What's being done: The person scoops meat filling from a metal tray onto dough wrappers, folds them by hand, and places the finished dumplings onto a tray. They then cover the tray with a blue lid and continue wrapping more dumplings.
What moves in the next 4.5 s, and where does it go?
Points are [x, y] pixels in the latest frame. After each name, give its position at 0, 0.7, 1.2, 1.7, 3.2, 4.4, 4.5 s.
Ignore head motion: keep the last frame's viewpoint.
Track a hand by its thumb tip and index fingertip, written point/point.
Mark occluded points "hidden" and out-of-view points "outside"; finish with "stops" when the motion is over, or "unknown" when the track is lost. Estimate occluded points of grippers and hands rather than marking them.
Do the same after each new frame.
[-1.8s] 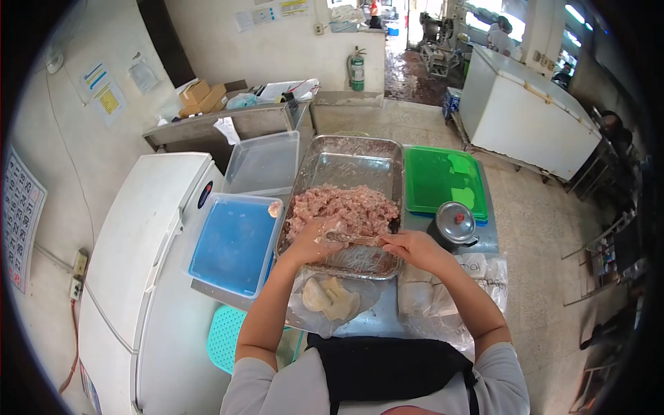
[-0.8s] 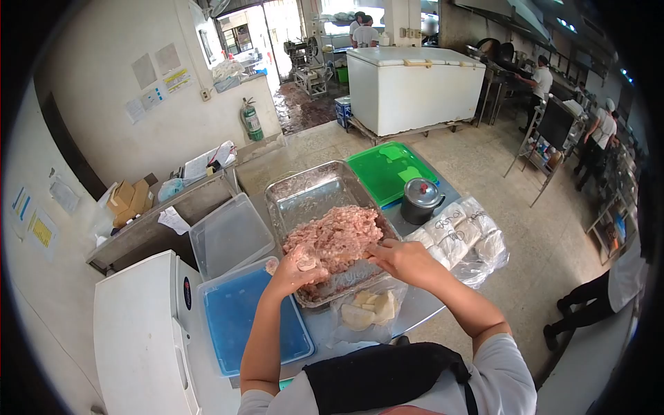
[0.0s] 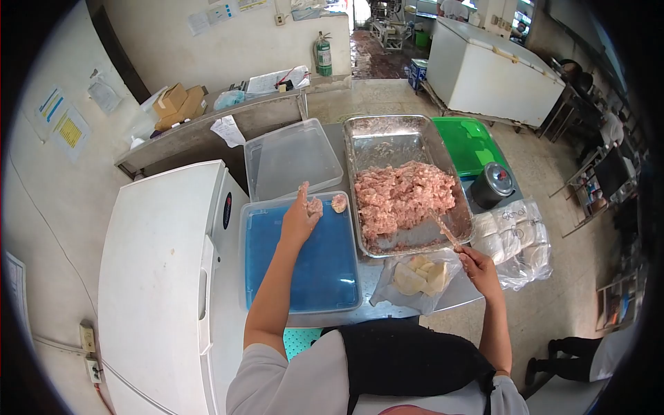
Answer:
metal filling spatula: [446, 231] [453, 168] [444, 223] [443, 158] [450, 204] [452, 219] [433, 230]
left hand: [320, 213]/[307, 182] [402, 251]/[400, 247] [413, 234]/[412, 223] [383, 217]/[375, 205] [395, 222]/[384, 205] [411, 276]/[414, 267] [423, 281]/[426, 273]
right hand: [461, 256]/[456, 252] [461, 170]/[468, 171] [454, 228]/[455, 227] [451, 158]/[447, 157] [465, 205]/[466, 205] [461, 225]/[463, 227] [446, 232]/[448, 234]

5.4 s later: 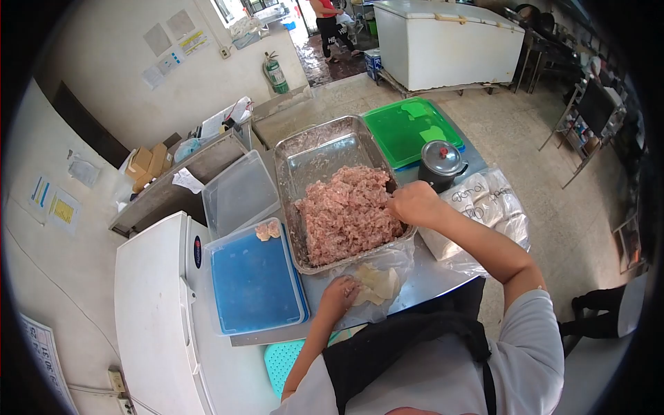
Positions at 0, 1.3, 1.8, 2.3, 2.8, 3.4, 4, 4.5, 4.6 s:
metal filling spatula: [385, 205] [379, 207] [367, 221] [371, 210] [367, 216] [369, 237] [344, 227] [363, 208] [364, 206]
meat dumpling: [361, 284] [337, 227] [332, 218] [322, 221] [323, 227] [328, 231] [300, 235] [242, 247] [247, 242]
left hand: [358, 291]/[358, 284] [323, 226]/[326, 215] [293, 211]/[322, 198] [330, 228]/[311, 195] [345, 231]/[341, 225] [345, 244]/[343, 225] [321, 239]/[313, 223] [251, 250]/[234, 234] [255, 246]/[234, 227]
right hand: [392, 211]/[403, 209] [394, 213]/[393, 211] [395, 233]/[388, 222] [396, 224]/[391, 218] [390, 229]/[385, 219] [390, 242]/[383, 237] [372, 239]/[366, 228] [384, 223]/[379, 218] [385, 223]/[380, 217]

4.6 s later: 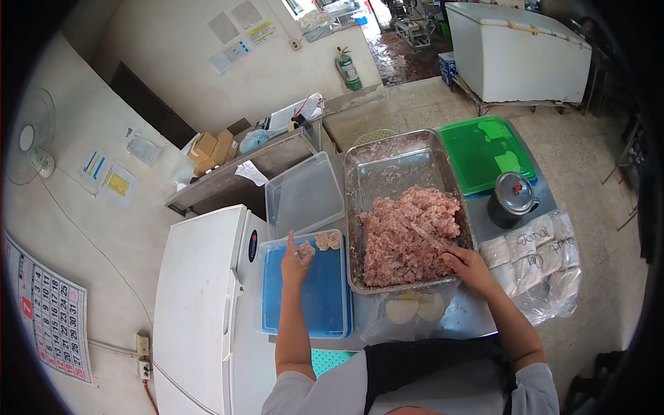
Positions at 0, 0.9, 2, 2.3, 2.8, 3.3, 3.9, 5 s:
metal filling spatula: [430, 238] [455, 264] [432, 261] [427, 262] [409, 268] [408, 276] [459, 261] [432, 246]
meat dumpling: hidden hidden [380, 274] [393, 260] [380, 256] [377, 270] [381, 259] [323, 263]
left hand: [313, 255]/[293, 233] [407, 316]/[406, 311] [367, 269]/[375, 258] [365, 249]/[390, 237] [349, 244]/[378, 233] [400, 281]/[400, 258] [393, 267]/[382, 243] [338, 275]/[331, 259]
right hand: [448, 259]/[443, 251] [467, 268]/[475, 266] [447, 265]/[451, 269] [447, 271]/[448, 263] [440, 278]/[432, 267] [435, 293]/[431, 281] [470, 264]/[472, 259] [452, 260]/[448, 251]

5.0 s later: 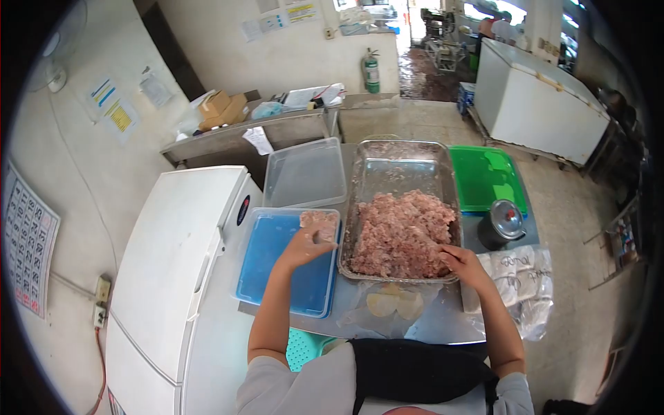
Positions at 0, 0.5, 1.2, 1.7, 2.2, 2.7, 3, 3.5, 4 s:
metal filling spatula: [427, 242] [438, 231] [436, 270] [420, 267] [431, 250] [407, 241] [405, 242] [407, 258] [401, 257]
meat dumpling: [323, 233] [295, 215] stops
meat dumpling: hidden hidden hidden [383, 299] [385, 266] [387, 241] [380, 230] [381, 252] [380, 246]
left hand: [334, 248]/[329, 232] [300, 220]/[285, 193] [390, 305]/[391, 297] [381, 295]/[381, 293] [373, 255]/[383, 247] [351, 220]/[380, 214] [355, 209]/[379, 208] [395, 270]/[399, 240] [393, 251]/[386, 234]
right hand: [443, 258]/[440, 250] [447, 250]/[442, 249] [444, 272]/[454, 274] [426, 272]/[438, 273] [444, 256]/[438, 262] [432, 265]/[432, 249] [425, 261]/[424, 246] [432, 278]/[428, 268] [426, 270]/[422, 260]

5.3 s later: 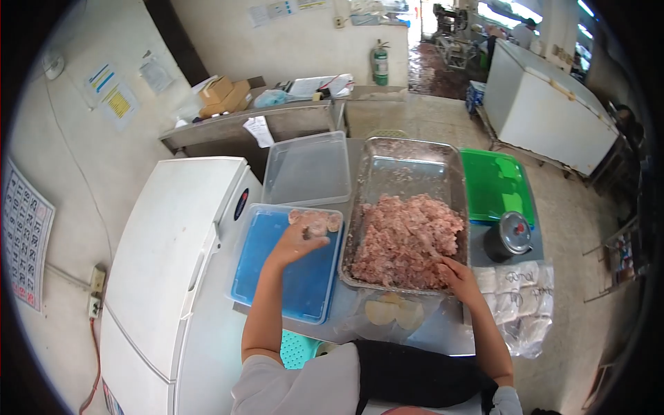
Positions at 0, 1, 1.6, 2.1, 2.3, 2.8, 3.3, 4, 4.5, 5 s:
metal filling spatula: [432, 251] [444, 260] [428, 282] [443, 286] [439, 288] [435, 263] [420, 270] [423, 280] [420, 280] [442, 273]
meat dumpling: [314, 228] [287, 217] stops
meat dumpling: hidden hidden [383, 318] [384, 316] [383, 318] [408, 264] [389, 259] [381, 262] [391, 267] [382, 257]
left hand: [328, 244]/[322, 219] [341, 264]/[343, 249] [379, 314]/[380, 308] [380, 319]/[381, 313] [379, 310]/[380, 309] [383, 247]/[405, 239] [350, 240]/[385, 232] [393, 282]/[401, 248] [403, 285]/[408, 261] [395, 273]/[393, 256]
right hand: [441, 268]/[438, 259] [460, 265]/[466, 264] [437, 286]/[448, 287] [452, 287]/[463, 285] [450, 293]/[457, 293] [446, 278]/[447, 263] [447, 288]/[442, 273] [446, 300]/[442, 291] [438, 299]/[435, 285] [453, 278]/[453, 270]

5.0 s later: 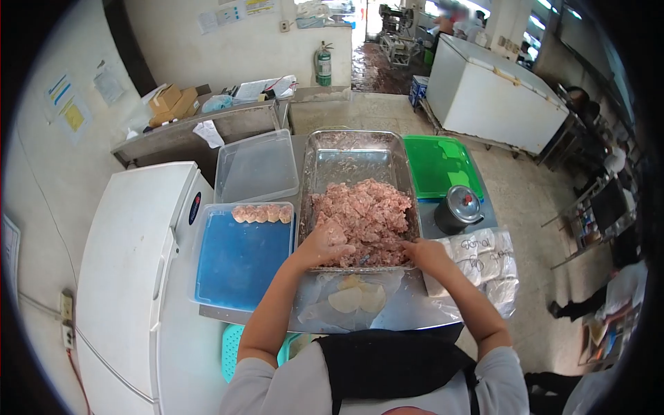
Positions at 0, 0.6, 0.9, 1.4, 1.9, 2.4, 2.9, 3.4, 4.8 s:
metal filling spatula: [397, 248] [376, 243] [372, 237] [382, 222] [378, 223] [402, 242] [398, 261] [390, 233] [363, 249]
meat dumpling: [335, 238] [340, 238] [338, 232] [241, 223] [229, 215] stops
round dough wrapper with filling: hidden hidden hidden hidden hidden hidden [356, 291] [357, 245] [340, 242]
left hand: [350, 251]/[346, 236] [356, 251]/[348, 229] [358, 247]/[350, 228] [248, 232]/[239, 213] [233, 219]/[211, 195] [328, 272]/[330, 266] [349, 301]/[349, 294] [349, 242]/[354, 232] [355, 257]/[359, 236]
right hand: [409, 251]/[408, 244] [404, 258]/[402, 242] [405, 249]/[402, 236] [398, 241]/[391, 236] [397, 244]/[393, 237] [421, 244]/[425, 247] [408, 264]/[418, 266] [406, 242]/[398, 248] [393, 264]/[389, 253]

